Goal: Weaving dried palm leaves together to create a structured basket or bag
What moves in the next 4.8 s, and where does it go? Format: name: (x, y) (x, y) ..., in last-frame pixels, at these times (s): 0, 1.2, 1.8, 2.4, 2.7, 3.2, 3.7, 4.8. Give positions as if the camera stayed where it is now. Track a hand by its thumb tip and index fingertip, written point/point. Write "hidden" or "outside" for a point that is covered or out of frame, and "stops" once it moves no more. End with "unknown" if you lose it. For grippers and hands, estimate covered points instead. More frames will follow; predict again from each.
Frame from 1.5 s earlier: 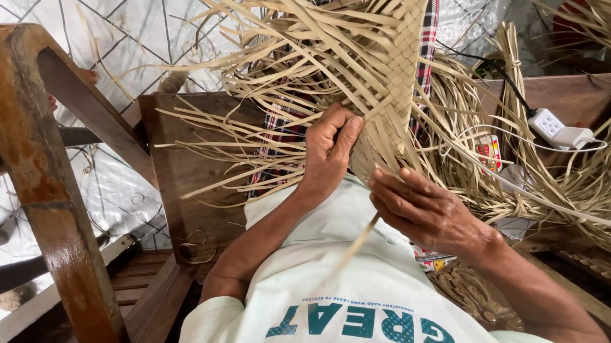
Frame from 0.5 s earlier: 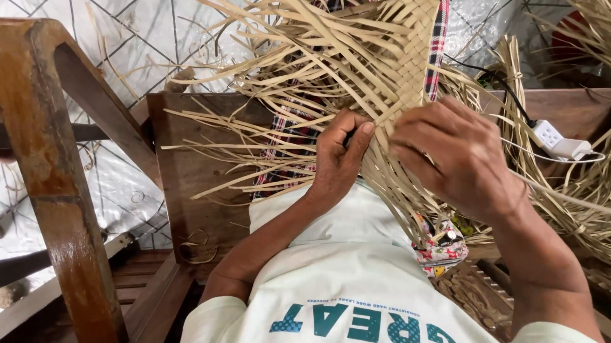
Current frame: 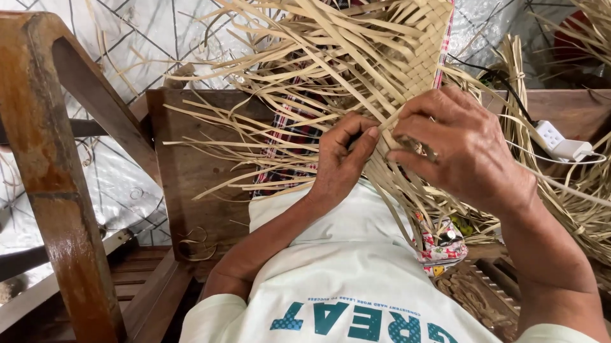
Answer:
right hand: (390, 152)/(401, 138) (400, 132)/(393, 127) (385, 116)/(381, 121) (380, 97)/(386, 98) (375, 117)/(387, 104) (377, 119)/(391, 118) (366, 99)/(372, 131) (400, 153)/(384, 142)

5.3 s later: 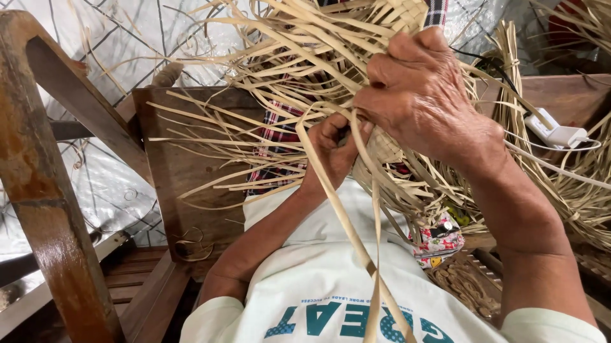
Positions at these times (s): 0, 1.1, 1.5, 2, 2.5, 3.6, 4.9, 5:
partly woven palm-leaf basket: (370, 74) (368, 73) (376, 78) (377, 79) (368, 72) (371, 70) (381, 68) (381, 67)
left hand: (371, 131)/(368, 127) (370, 130)/(363, 143) (368, 123)/(373, 123) (374, 126)/(373, 129) (370, 129)/(369, 120) (376, 124)/(368, 127) (383, 104)/(374, 113) (383, 105)/(373, 114)
right hand: (356, 93)/(366, 98) (359, 104)/(364, 109) (401, 147)/(385, 138) (391, 133)/(384, 133) (366, 93)/(369, 94) (365, 102)/(365, 95) (424, 143)/(403, 153) (420, 137)/(401, 138)

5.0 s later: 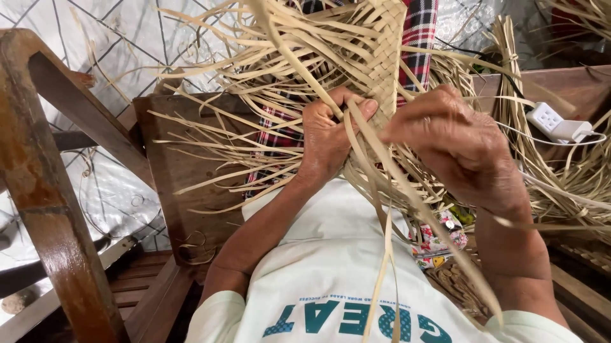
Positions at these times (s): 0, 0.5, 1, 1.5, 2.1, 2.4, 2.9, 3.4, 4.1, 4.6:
partly woven palm-leaf basket: (368, 71) (367, 68) (371, 83) (365, 80) (338, 57) (335, 51) (324, 53) (281, 60) (291, 47) (318, 49)
left hand: (372, 108)/(363, 117) (363, 103)/(362, 100) outside/(212, 4) (349, 133)/(352, 147) (299, 86)/(303, 110) (294, 87)/(297, 113) (261, 79)/(266, 105) (223, 74)/(242, 60) (213, 44)/(245, 43) (276, 88)/(271, 104)
right hand: (408, 139)/(388, 142) (374, 186)/(350, 178) (378, 187)/(370, 178) (368, 177)/(363, 171) (436, 188)/(415, 175) (476, 285)/(438, 253) (355, 206)/(366, 128) (349, 133)/(334, 115) (276, 121)/(296, 70) (335, 99)/(335, 90)

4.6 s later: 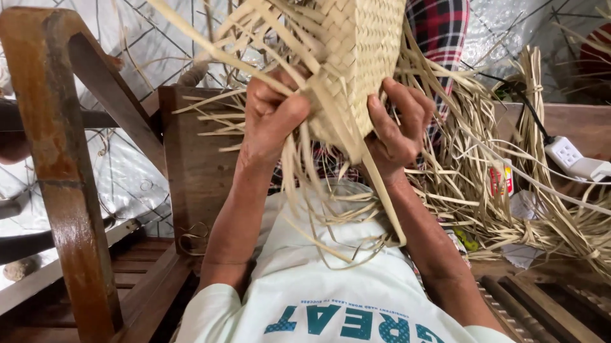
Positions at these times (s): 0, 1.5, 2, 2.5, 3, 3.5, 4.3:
partly woven palm-leaf basket: (351, 62) (376, 73) (377, 85) (380, 88) (365, 95) (330, 82) (339, 72)
left hand: (305, 94)/(299, 109) (368, 122)/(368, 125) (364, 136)/(344, 155) (371, 143)/(346, 155) (343, 147)/(322, 160) (271, 128)/(266, 129) (279, 115)/(274, 125)
right hand: (360, 111)/(363, 103) (407, 71)/(423, 98) (402, 55)/(421, 101) (453, 41)/(441, 81) (406, 70)/(392, 24) (415, 71)/(420, 42) (380, 120)/(408, 57)

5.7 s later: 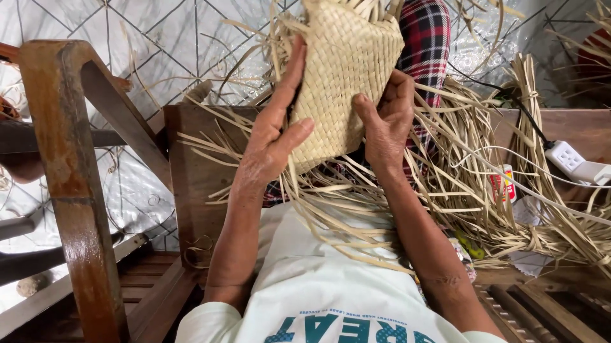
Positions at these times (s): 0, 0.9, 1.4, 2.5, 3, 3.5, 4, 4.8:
partly woven palm-leaf basket: (342, 81) (337, 78) (326, 74) (323, 81) (311, 81) (308, 76) (311, 77) (322, 78)
left hand: (316, 129)/(304, 50) (299, 105)/(290, 51) (304, 93)/(275, 41) (275, 84)/(259, 41) (259, 133)/(238, 142) (259, 130)/(245, 123) (269, 129)/(254, 132) (285, 137)/(270, 142)
right hand: (356, 101)/(380, 70) (358, 104)/(382, 60) (349, 112)/(381, 56) (349, 97)/(378, 62) (342, 95)/(372, 60) (368, 88)/(370, 62) (340, 88)/(353, 66) (330, 94)/(359, 69)

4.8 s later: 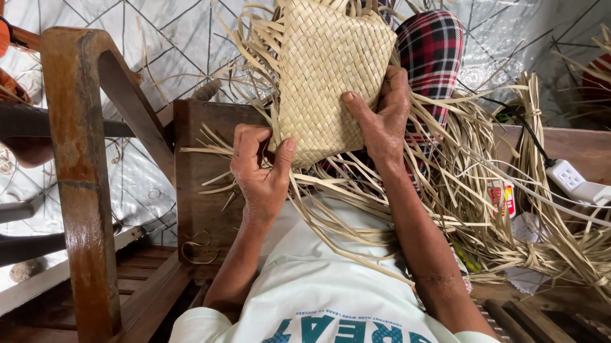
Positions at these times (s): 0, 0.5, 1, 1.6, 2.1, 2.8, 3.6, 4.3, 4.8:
left hand: (292, 135)/(278, 140) (295, 143)/(277, 142) (297, 141)/(278, 142) (278, 141)/(269, 132) (275, 146)/(264, 125) (287, 145)/(267, 128) (287, 139)/(268, 126) (287, 140)/(268, 127) (281, 141)/(263, 126)
right hand: (338, 97)/(367, 76) (373, 81)/(372, 70) (341, 108)/(374, 63) (353, 96)/(371, 59) (343, 107)/(372, 59) (339, 111)/(369, 62) (343, 108)/(363, 65) (345, 105)/(361, 65) (346, 119)/(366, 59)

